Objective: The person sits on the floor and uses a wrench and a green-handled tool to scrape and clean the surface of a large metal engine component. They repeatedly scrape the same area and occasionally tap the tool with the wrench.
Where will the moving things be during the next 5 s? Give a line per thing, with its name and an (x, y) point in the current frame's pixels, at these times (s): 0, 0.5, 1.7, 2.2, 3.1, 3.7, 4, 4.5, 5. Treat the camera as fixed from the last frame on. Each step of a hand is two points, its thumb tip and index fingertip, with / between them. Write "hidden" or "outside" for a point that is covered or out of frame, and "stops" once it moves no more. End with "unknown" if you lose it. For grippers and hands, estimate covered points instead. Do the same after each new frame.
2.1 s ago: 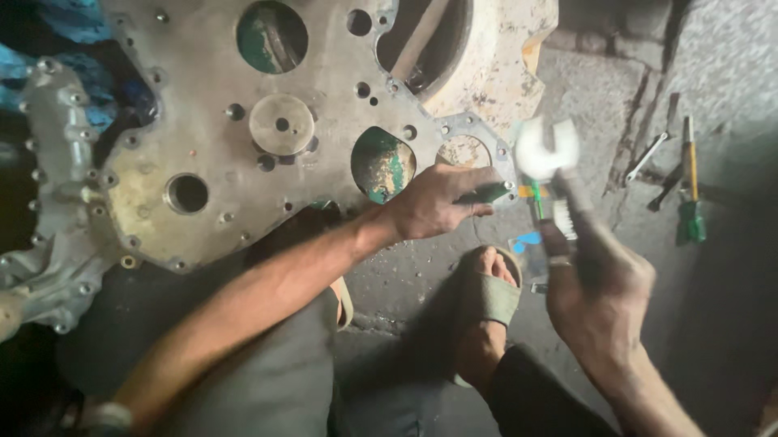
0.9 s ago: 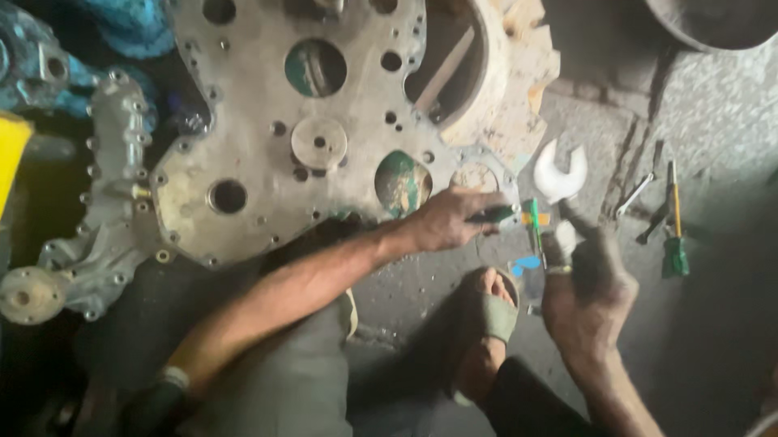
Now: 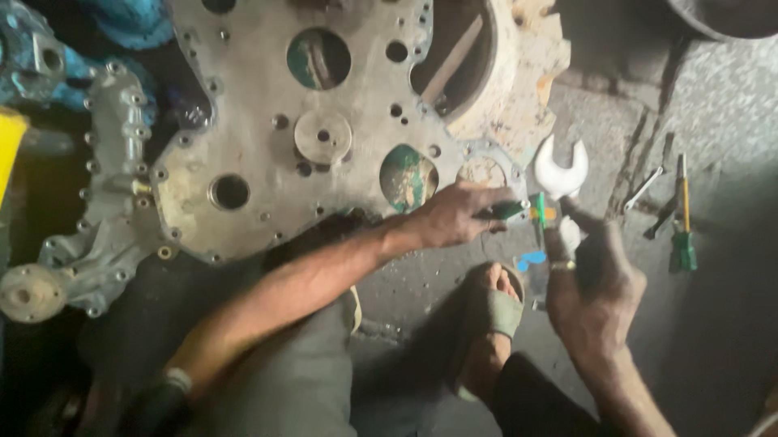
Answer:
large silver open-end wrench: (565, 204) (536, 213) (542, 216) (547, 213) (530, 217) (520, 217) (520, 216) (508, 227) (505, 225)
green-handled scraping tool: (504, 210) (503, 211) (500, 212) (486, 188) (473, 202) (473, 210) (474, 210) (468, 212) (469, 214)
left hand: (505, 229)/(518, 199) (500, 228)/(523, 198) (505, 234)/(519, 199) (493, 214)/(490, 195) (483, 223)/(456, 213) (479, 228)/(484, 205) (480, 231)/(488, 206) (476, 231)/(484, 199) (479, 234)/(484, 208)
right hand: (544, 235)/(559, 207) (534, 241)/(547, 210) (538, 247)/(549, 219) (547, 242)/(551, 215) (534, 245)/(537, 214) (519, 241)/(526, 210) (519, 242)/(526, 213) (512, 248)/(518, 215) (520, 258)/(521, 221)

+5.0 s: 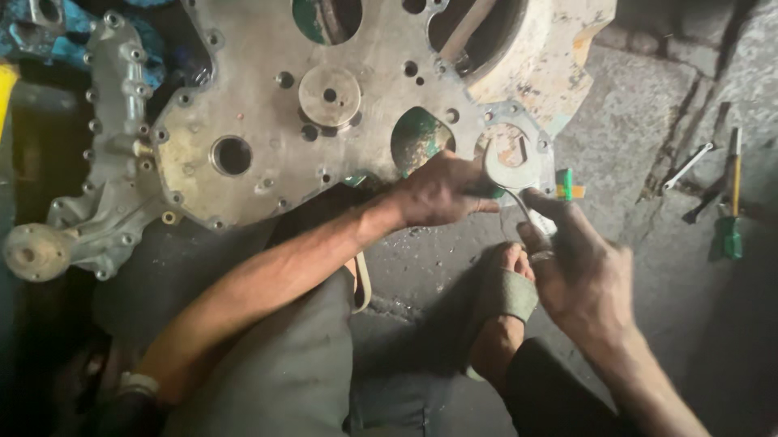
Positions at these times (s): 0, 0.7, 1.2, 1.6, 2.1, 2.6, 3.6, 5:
large silver open-end wrench: (528, 202) (554, 192) (529, 200) (566, 193) (556, 195) (534, 202) (568, 194) (572, 193)
right hand: (542, 238)/(546, 197) (542, 231)/(554, 199) (543, 242)/(546, 201) (546, 229)/(562, 201) (544, 231)/(557, 198) (541, 234)/(550, 204) (546, 228)/(564, 202) (549, 233)/(566, 201)

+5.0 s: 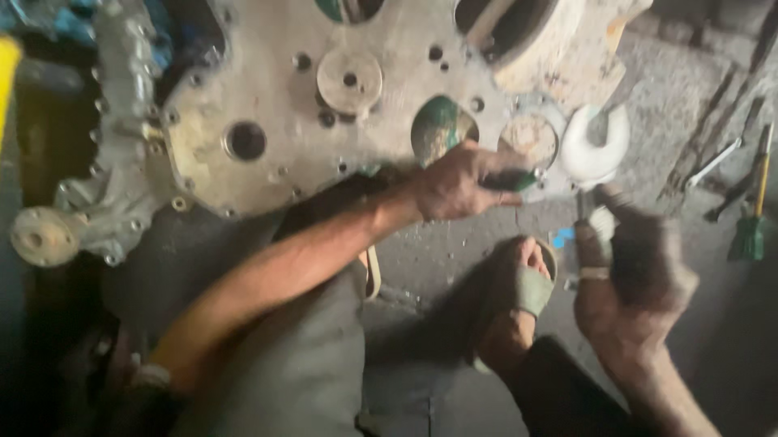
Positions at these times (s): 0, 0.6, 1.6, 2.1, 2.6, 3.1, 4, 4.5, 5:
large silver open-end wrench: (597, 189) (600, 189) (567, 194) (618, 189) (575, 202) (561, 201) (555, 203) (588, 196) (584, 198)
right hand: (570, 230)/(590, 197) (570, 230)/(591, 198) (569, 231)/(588, 202) (581, 230)/(607, 205) (570, 237)/(592, 215) (574, 238)/(591, 211) (566, 236)/(586, 207) (569, 232)/(590, 205) (563, 235)/(584, 210)

